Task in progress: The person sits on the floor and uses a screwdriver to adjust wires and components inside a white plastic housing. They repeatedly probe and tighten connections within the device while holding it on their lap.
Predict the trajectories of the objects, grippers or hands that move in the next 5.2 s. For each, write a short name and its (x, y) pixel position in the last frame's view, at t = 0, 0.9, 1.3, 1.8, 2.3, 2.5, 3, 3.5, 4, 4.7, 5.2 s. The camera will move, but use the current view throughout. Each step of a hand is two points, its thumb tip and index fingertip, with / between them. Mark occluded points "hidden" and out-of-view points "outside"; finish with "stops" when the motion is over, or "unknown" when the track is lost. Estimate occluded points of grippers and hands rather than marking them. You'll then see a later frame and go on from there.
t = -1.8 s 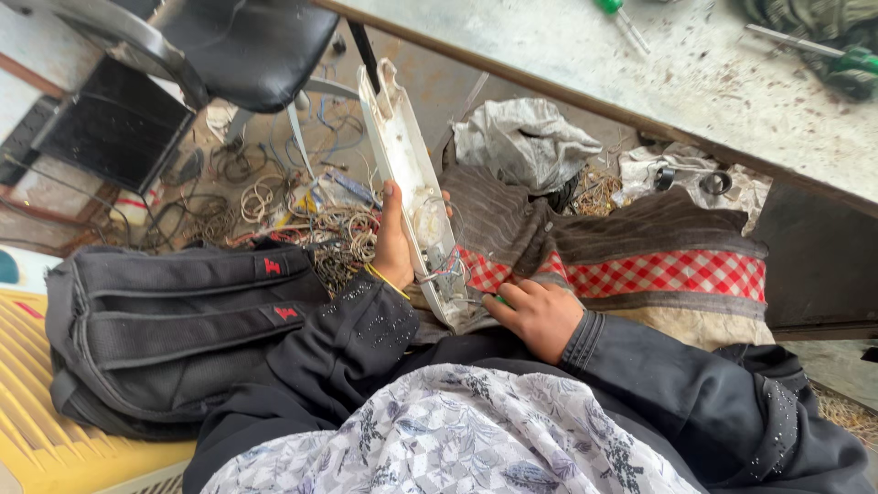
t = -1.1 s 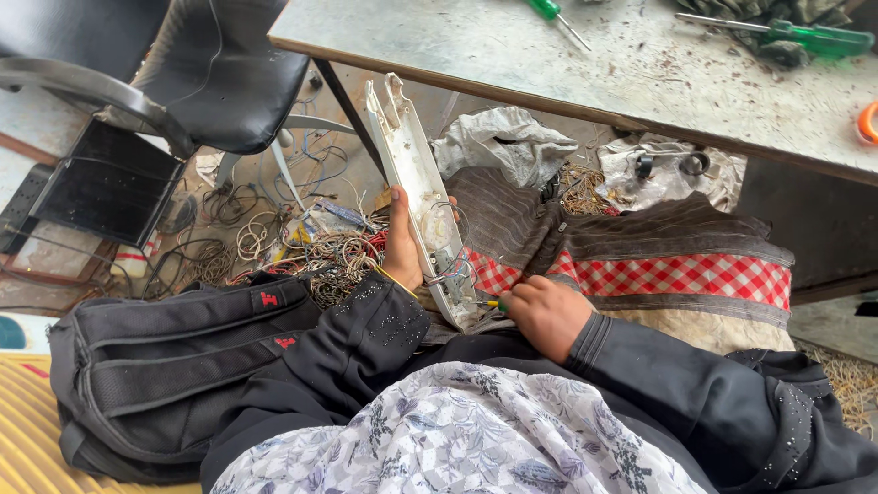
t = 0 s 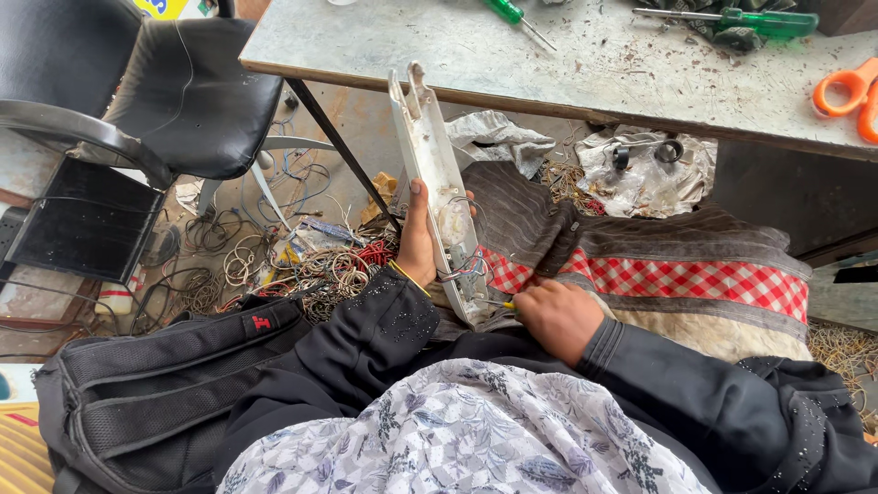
white plastic housing with wires: (439, 195) (400, 206) (378, 222) (355, 232) (338, 246) (328, 252) (329, 249) (341, 238) (368, 220) (394, 200) (397, 202)
small screwdriver with green and yellow handle: (510, 305) (491, 307) (478, 313) (461, 315) (452, 317) (449, 316) (428, 335) (434, 334) (461, 302) (471, 299) (464, 304)
left hand: (413, 184)/(459, 184) (373, 201)/(425, 198) (348, 217)/(401, 209) (323, 232)/(374, 215) (309, 247)/(360, 229) (297, 251)/(355, 235) (295, 252)/(360, 236) (309, 244)/(376, 231) (327, 220)/(396, 213) (361, 195)/(425, 196) (366, 201)/(425, 199)
right hand: (521, 319)/(524, 306) (494, 318)/(509, 307) (486, 328)/(494, 310) (467, 329)/(475, 314) (471, 321)/(457, 308) (466, 322)/(455, 307) (437, 324)/(421, 315) (443, 331)/(423, 315) (466, 312)/(455, 291) (463, 312)/(466, 294) (462, 313)/(465, 301)

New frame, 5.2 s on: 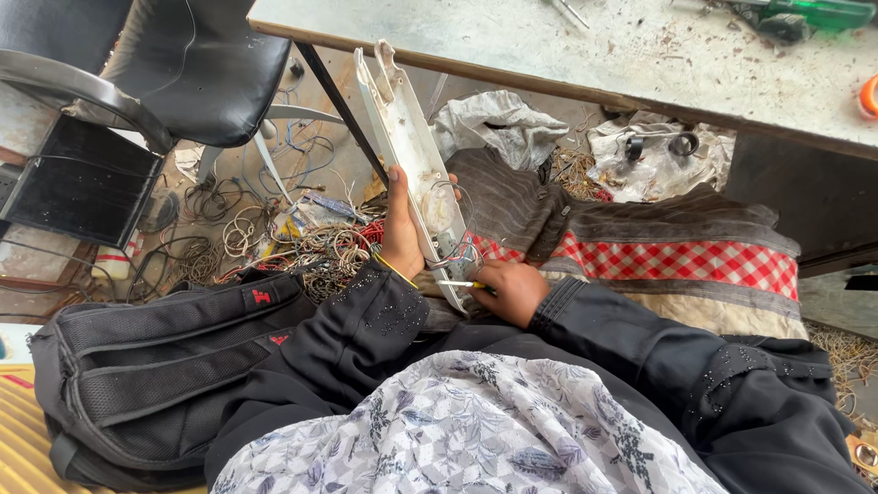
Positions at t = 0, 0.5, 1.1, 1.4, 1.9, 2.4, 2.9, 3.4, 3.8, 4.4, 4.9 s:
white plastic housing with wires: (418, 176) (412, 179) (391, 182) (379, 186) (360, 199) (364, 202) (375, 192) (409, 172) (445, 161) (467, 164) (475, 169)
small screwdriver with green and yellow handle: (476, 285) (470, 286) (458, 285) (454, 287) (505, 212) (713, 19) (607, 134) (516, 252) (519, 251) (534, 245) (537, 245)
left hand: (388, 172)/(446, 175) (379, 172)/(440, 179) (359, 178)/(422, 182) (346, 183)/(405, 180) (323, 194)/(382, 185) (328, 201)/(384, 191) (336, 196)/(406, 186) (355, 172)/(444, 157) (394, 161)/(481, 152) (437, 180)/(494, 166) (452, 182)/(494, 175)
right hand: (474, 294)/(477, 282) (467, 294)/(471, 281) (455, 294)/(461, 281) (448, 296)/(449, 281) (508, 230)/(506, 200) (719, 36)/(725, 29) (597, 164)/(599, 125) (536, 272)/(516, 247) (530, 266)/(512, 242) (542, 260)/(529, 233) (541, 263)/(538, 231)

